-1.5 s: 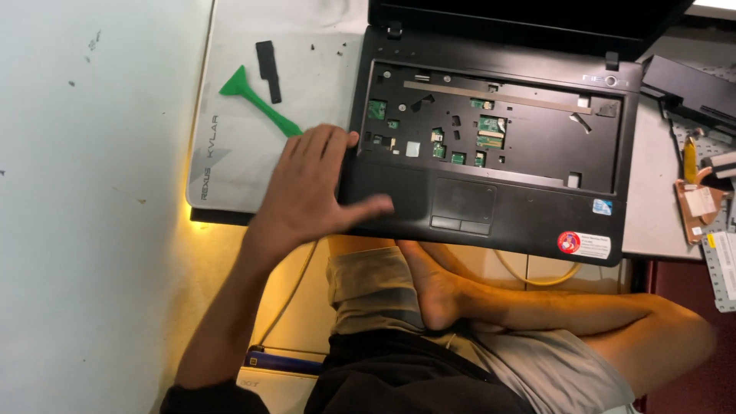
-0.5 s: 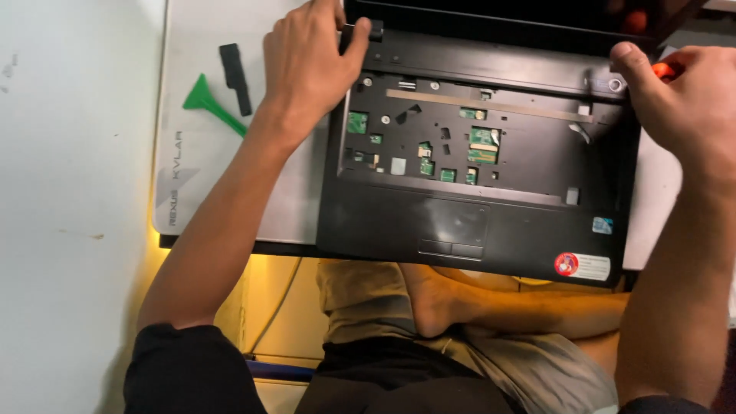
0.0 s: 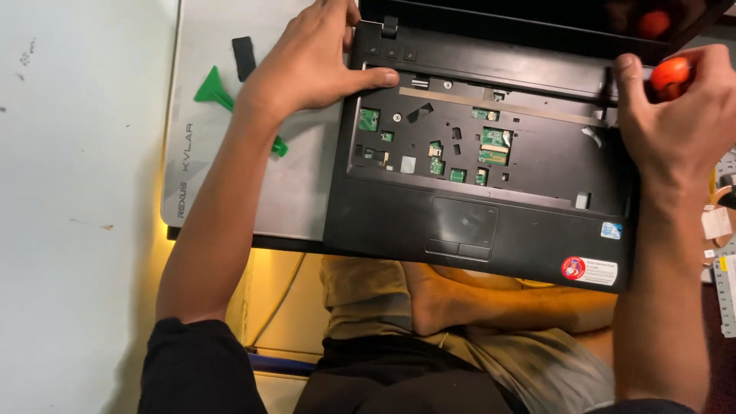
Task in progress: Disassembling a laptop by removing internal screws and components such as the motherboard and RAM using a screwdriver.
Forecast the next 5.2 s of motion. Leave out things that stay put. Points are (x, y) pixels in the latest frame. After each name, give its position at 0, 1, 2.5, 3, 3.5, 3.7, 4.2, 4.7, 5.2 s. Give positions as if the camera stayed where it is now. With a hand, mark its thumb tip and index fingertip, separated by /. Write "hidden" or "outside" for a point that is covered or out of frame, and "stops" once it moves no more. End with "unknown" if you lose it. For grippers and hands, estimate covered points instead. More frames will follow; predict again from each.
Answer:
black laptop: (489, 155) (495, 157) (494, 160) (494, 160) (492, 163) (493, 164) (497, 174) (509, 164) (508, 164)
orange and black screwdriver: (670, 76) (670, 83) (640, 123) (684, 113) (685, 142) (679, 140) (671, 147) stops
left hand: (387, 82)/(352, 31) (381, 90)/(324, 98) (556, 99)/(571, 42) (553, 81)/(565, 47) (563, 57)/(561, 40) (564, 60)/(563, 46) (563, 291)/(598, 224) (560, 266)/(604, 212) (551, 273)/(600, 213)
right hand: (633, 59)/(675, 76) (648, 68)/(663, 66) (622, 101)/(647, 102) (704, 106)/(697, 105) (674, 126)/(678, 122) (664, 122)/(672, 116) (662, 226)/(652, 216) (657, 222)/(650, 203) (656, 206)/(642, 199)

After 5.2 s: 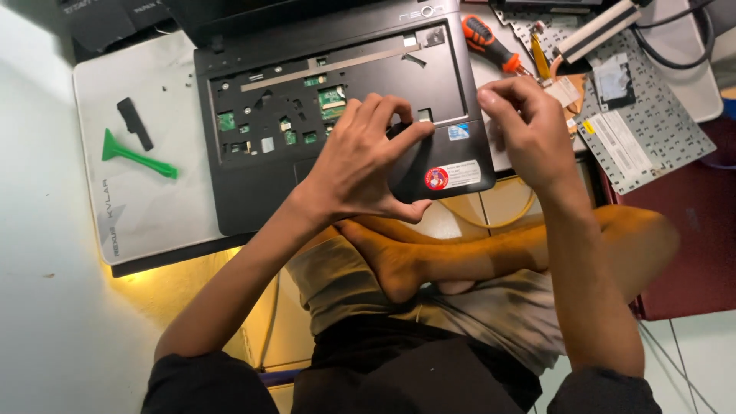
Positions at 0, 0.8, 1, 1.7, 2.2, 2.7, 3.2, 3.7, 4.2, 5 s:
black laptop: (343, 117) (348, 118) (348, 117) (338, 119) (320, 123) (310, 123) (301, 119) (299, 119) (299, 118) (333, 115)
left hand: (429, 196)/(425, 123) (434, 195)/(423, 132) (432, 185)/(418, 130) (303, 214)/(275, 198) (296, 215)/(269, 209) (274, 205)/(191, 194) (276, 209)/(175, 206) (272, 212)/(206, 190) (272, 208)/(206, 190) (273, 233)/(208, 190)
right hand: (482, 98)/(478, 98) (472, 71)/(482, 100) (484, 68)/(486, 93) (476, 74)/(479, 89) (394, 186)/(396, 113) (348, 193)/(313, 163) (350, 182)/(316, 156) (340, 176)/(317, 150) (345, 166)/(320, 146) (337, 219)/(328, 173)

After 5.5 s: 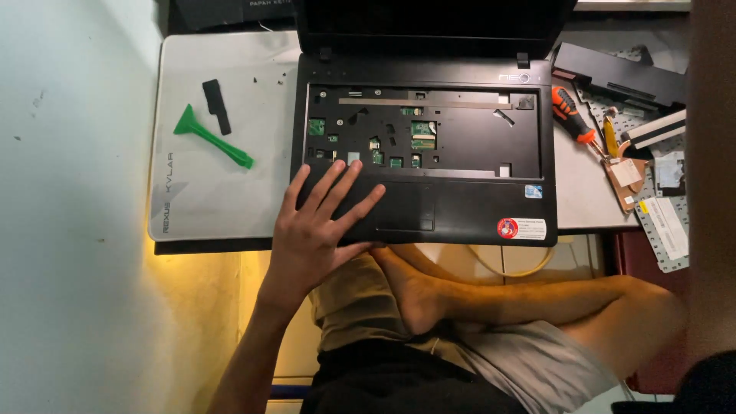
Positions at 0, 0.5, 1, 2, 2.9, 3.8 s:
black laptop: (425, 147) (427, 154) (430, 167) (431, 123) (439, 160) (452, 149)
orange and black screwdriver: (575, 123) (575, 123) (575, 123) (575, 123) (575, 123) (656, 101)
left hand: (373, 245)/(383, 185) (293, 211)/(302, 178) (309, 168)/(290, 134) (270, 95)/(206, 50) (304, 211)/(339, 175) (390, 242)/(390, 189)

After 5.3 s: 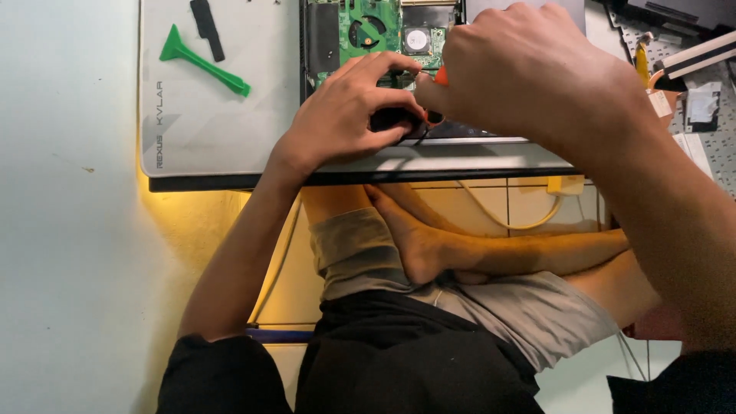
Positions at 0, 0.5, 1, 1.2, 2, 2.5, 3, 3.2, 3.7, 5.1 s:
orange and black screwdriver: (439, 83) (443, 92) (447, 95) (442, 104) (455, 95) (452, 97) (451, 92) (454, 90) (470, 90) (557, 109)
left hand: (404, 126)/(414, 114) (406, 121)/(408, 112) (406, 124)/(411, 112) (407, 122)/(409, 112) (408, 127)/(410, 113) (408, 127)/(410, 118) (411, 128)/(408, 121) (410, 130)/(411, 121) (409, 129)/(410, 122) (362, 65)/(372, 49)
right hand: (437, 84)/(502, 94) (435, 102)/(475, 103) (439, 105)/(471, 106) (441, 112)/(460, 106) (433, 104)/(436, 71) (441, 106)/(449, 75) (442, 108)/(440, 75) (434, 104)/(446, 77) (467, 107)/(457, 77) (557, 102)/(586, 78)

